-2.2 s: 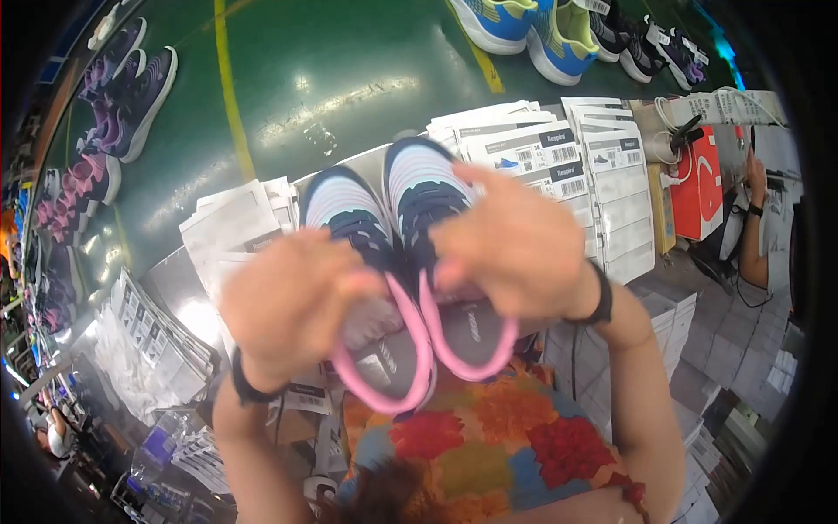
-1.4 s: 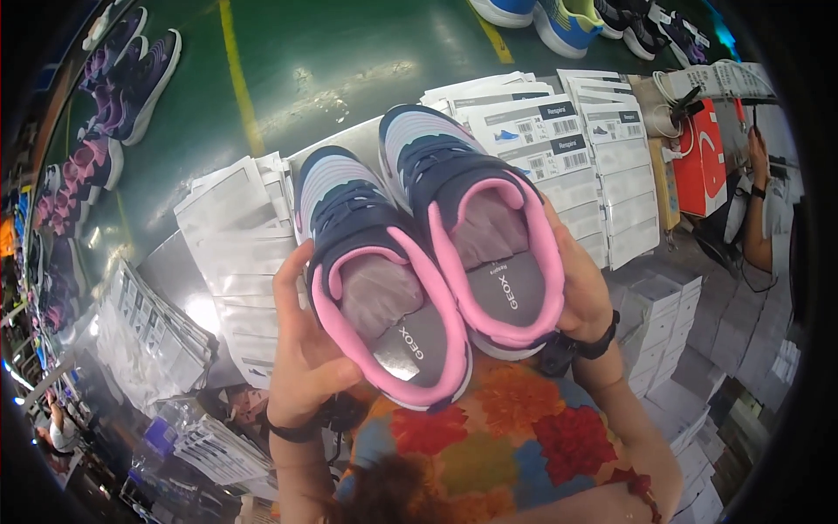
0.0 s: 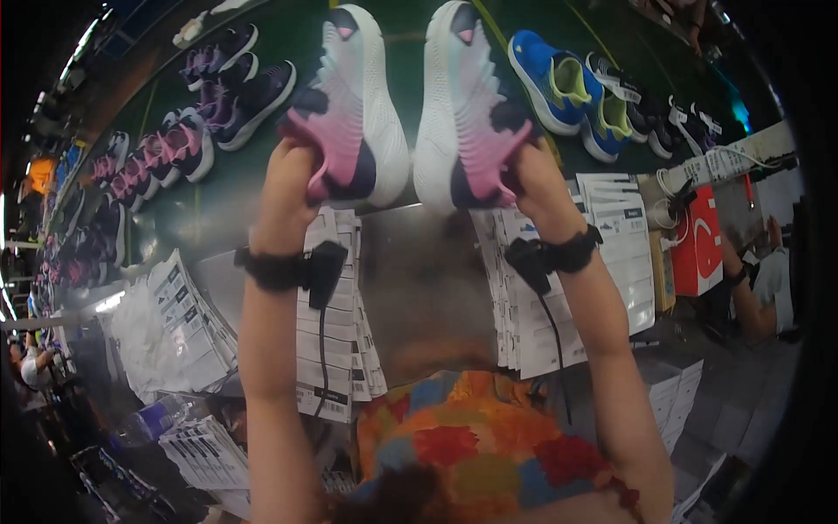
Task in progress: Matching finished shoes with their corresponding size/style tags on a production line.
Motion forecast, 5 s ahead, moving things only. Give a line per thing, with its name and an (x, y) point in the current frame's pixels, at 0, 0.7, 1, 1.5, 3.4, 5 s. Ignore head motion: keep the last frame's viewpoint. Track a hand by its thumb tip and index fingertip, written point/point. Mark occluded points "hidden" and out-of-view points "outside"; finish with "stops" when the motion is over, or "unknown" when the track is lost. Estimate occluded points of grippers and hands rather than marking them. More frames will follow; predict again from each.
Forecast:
navy and pink sneaker: (469, 115) (440, 109) stops
stack of pink-shoe label sheets: (327, 321) (310, 318) (303, 330) (273, 327) (230, 343) (406, 324)
left hand: (326, 149)/(341, 127) (367, 359)/(296, 297) (348, 348)/(282, 291) (316, 348)/(259, 292) (198, 395)/(211, 348) (381, 406)/(379, 370)
right hand: (490, 140)/(483, 118) (389, 308)/(389, 290) (370, 311)/(370, 304) (342, 326)/(335, 310) (470, 277)/(476, 236) (479, 365)/(469, 335)

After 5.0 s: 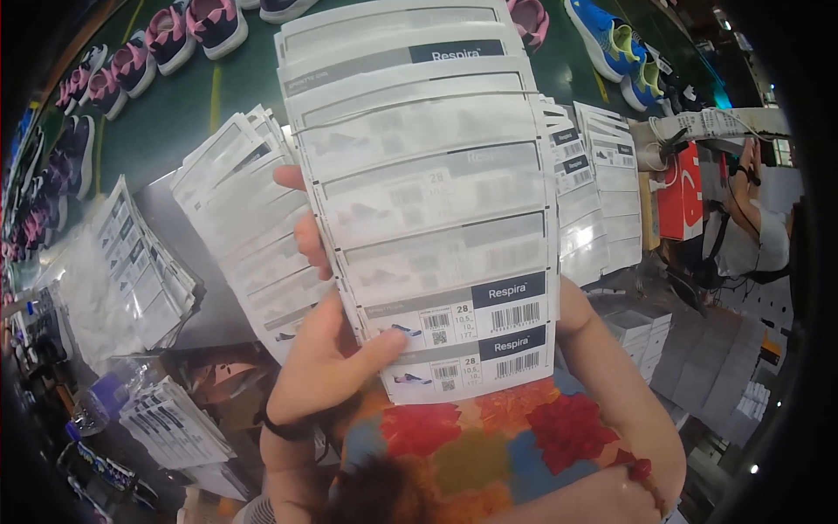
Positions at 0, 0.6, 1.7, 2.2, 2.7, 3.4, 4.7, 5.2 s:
stack of pink-shoe label sheets: (426, 210) (332, 262) (305, 243) (281, 255) (301, 272) (295, 241) stops
left hand: (393, 321)/(382, 279) (299, 317)/(312, 305) (325, 323)/(264, 243) (234, 319)/(245, 280) (222, 256)/(227, 241) (218, 242)/(223, 223) (265, 256)/(268, 232) (255, 305)/(264, 273)
right hand: (482, 279)/(465, 248) (436, 254)/(420, 191) (354, 308)/(326, 257) (352, 340)/(310, 317) (354, 171)/(350, 153) (358, 210)/(350, 204) (278, 239)/(246, 213) (438, 51)/(422, 62)

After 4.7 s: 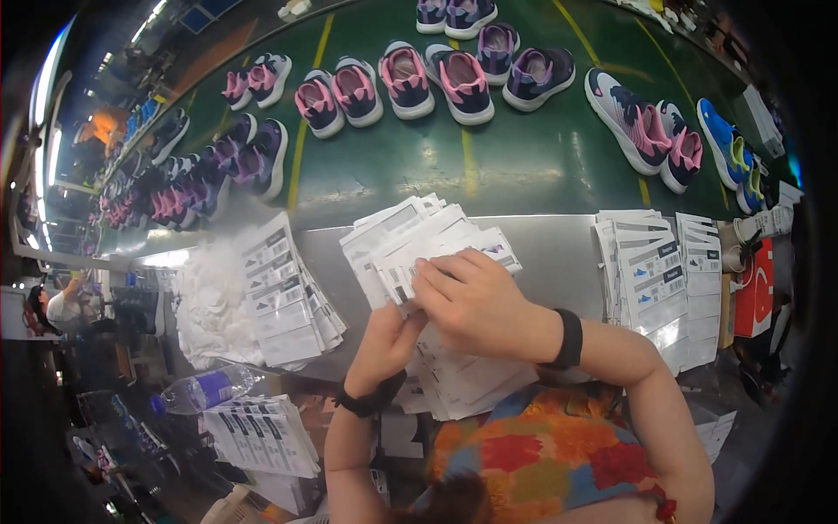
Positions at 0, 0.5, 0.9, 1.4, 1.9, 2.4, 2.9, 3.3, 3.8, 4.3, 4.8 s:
black and purple sneaker: (496, 52) (496, 52) (496, 52) (496, 52) (505, 45) (544, 247) (542, 268) (537, 263) (534, 271) (546, 248) (526, 239)
black and purple sneaker: (538, 79) (538, 79) (538, 79) (538, 79) (548, 78) (594, 260) (614, 273) (601, 268) (601, 272) (640, 254) (629, 250)
navy and pink sneaker: (406, 80) (406, 80) (406, 80) (395, 51) (400, 58) stops
navy and pink sneaker: (460, 84) (460, 84) (460, 84) (438, 70) (446, 64) stops
shoe size label: hidden (562, 225) (750, 135) (710, 134) (714, 128) (714, 128) hidden hidden hidden hidden hidden
left hand: (423, 316)/(428, 296) (403, 353)/(415, 329) (459, 232)/(458, 170) (439, 105)/(424, 86) (552, 97)/(530, 75) (556, 323)/(558, 292) (565, 194)/(557, 188) (549, 232)/(539, 216) (519, 303)/(536, 229) (594, 294)/(589, 229) (562, 226)/(559, 195)
right hand: (444, 307)/(425, 281) (595, 188)/(583, 195) (734, 143)/(731, 146) (703, 142)/(719, 145) (688, 222)/(704, 192) (602, 308)/(609, 267) (607, 193)/(607, 201) (594, 229)/(596, 231) (616, 319)/(618, 253) (654, 264)/(655, 221) (629, 266)/(614, 236)

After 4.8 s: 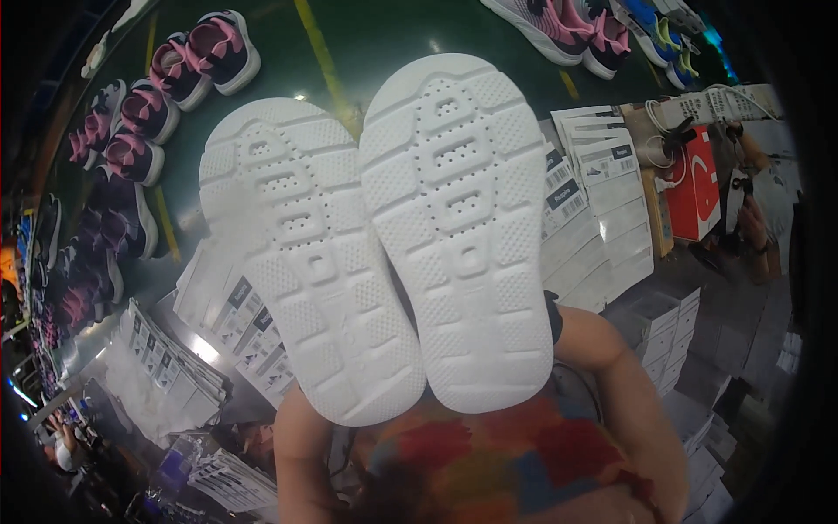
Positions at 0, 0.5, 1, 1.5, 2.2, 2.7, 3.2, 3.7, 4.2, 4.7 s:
black and purple sneaker: (312, 262) (301, 111) (301, 111) (301, 111) (301, 111) (301, 111) (301, 111) (419, 40) (507, 14) (507, 14)
black and purple sneaker: (458, 233) (367, 71) (367, 71) (367, 71) (367, 71) (367, 71) (367, 71) (464, 11) (547, 11) (547, 11)
navy and pink sneaker: (181, 71) (181, 71) (181, 71) (181, 71) (181, 71) (181, 71) (181, 71) (42, 186) (119, 385) hidden
navy and pink sneaker: (224, 51) (224, 51) (224, 51) (224, 51) (224, 51) (224, 51) (224, 51) (110, 177) (147, 359) hidden
stack of pink-shoe label sheets: (249, 321) (249, 321) (250, 409) (227, 434) (253, 345) stops
stack of purple-shoe label sheets: hidden (209, 295) (266, 336) (311, 318) (359, 281) (360, 287) (359, 277) stops
shoe size label: hidden hidden hidden (361, 406) (421, 355) (428, 390) (446, 32) outside stops
left hand: (358, 219)/(354, 170) (328, 187)/(258, 140) (238, 404)/(194, 359) (203, 455)/(186, 430) (361, 361)/(347, 316) (388, 322)/(410, 268) (274, 81)/(246, 26) (57, 269)/(78, 201) (162, 384)/(143, 382) (238, 89)/(211, 47)
right hand: (473, 245)/(442, 205) (406, 94)/(410, 54) (303, 320)/(310, 302) (312, 316)/(313, 299) (457, 345)/(463, 330) (477, 410)/(474, 401) (452, 32)/(492, 4) (468, 83)/(487, 59) (403, 4)/outside outside

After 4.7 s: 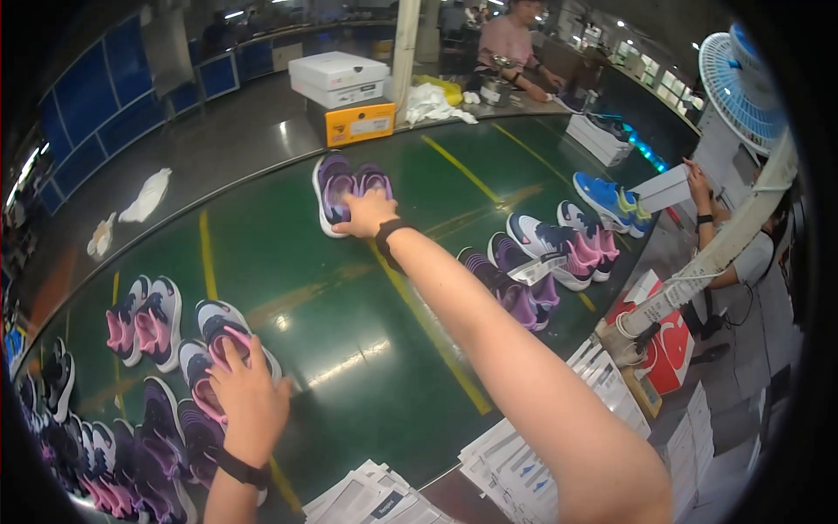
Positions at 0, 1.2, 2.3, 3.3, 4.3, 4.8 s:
small black and purple sneaker: (334, 194) outside (468, 468) (441, 384) stops
small black and purple sneaker: (373, 193) (524, 509) (545, 435) (515, 360) (507, 337) (516, 351)
stack of purple-shoe label sheets: (373, 500) (373, 500) hidden (434, 523) (414, 513) (399, 522)
left hand: (283, 387)/(252, 341) (466, 522)/(461, 512) (467, 447)/(468, 405) (394, 500)/(389, 495) outside outside
right hand: (336, 233)/(347, 202) (511, 505)/(511, 491) (597, 427)/(519, 412) outside (504, 368)/(524, 343) outside

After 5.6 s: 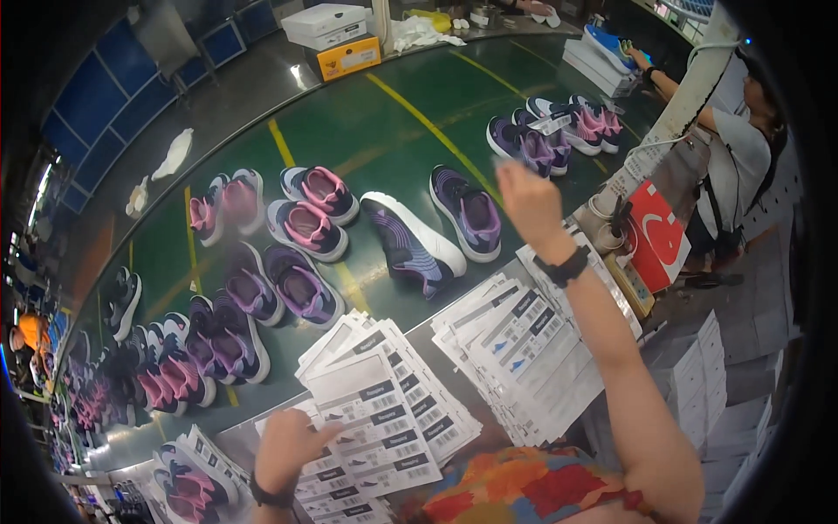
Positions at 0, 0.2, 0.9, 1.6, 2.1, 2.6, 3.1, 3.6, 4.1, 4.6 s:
small black and purple sneaker: (412, 244) (412, 244) (403, 233) (449, 215) (476, 203) stops
navy and pink sneaker: (306, 229) (306, 229) (123, 457) (177, 496) stops
navy and pink sneaker: (318, 194) (318, 194) (145, 434) (197, 477) stops
small navy and pink sneaker: (207, 211) (207, 211) (207, 211) (207, 211) (228, 203) (182, 208) hidden outside hidden hidden
small navy and pink sneaker: (244, 200) (244, 200) (244, 200) (244, 200) (265, 188) (192, 189) hidden outside hidden hidden
stack of purple-shoe label sheets: (386, 400) (385, 401) (385, 401) (385, 401) (385, 401) (385, 401) (385, 401) (385, 401) (390, 404) (396, 441)
shoe size label: (508, 168) (494, 198) (523, 176) stops
left hand: (335, 431)/(311, 435) (351, 268)/(323, 234) (124, 438)/(139, 448) (123, 464)/(110, 468) (287, 198)/(254, 184) (204, 199)/(197, 213) unknown
right hand: (500, 174)/(510, 176) (467, 239)/(478, 203) (422, 276)/(384, 244) (471, 243)/(477, 229) (565, 305)/(561, 274) (557, 287)/(551, 263) (488, 297)/(465, 248) (371, 289)/(341, 255) (507, 387)/(479, 346) (539, 410)/(531, 369)

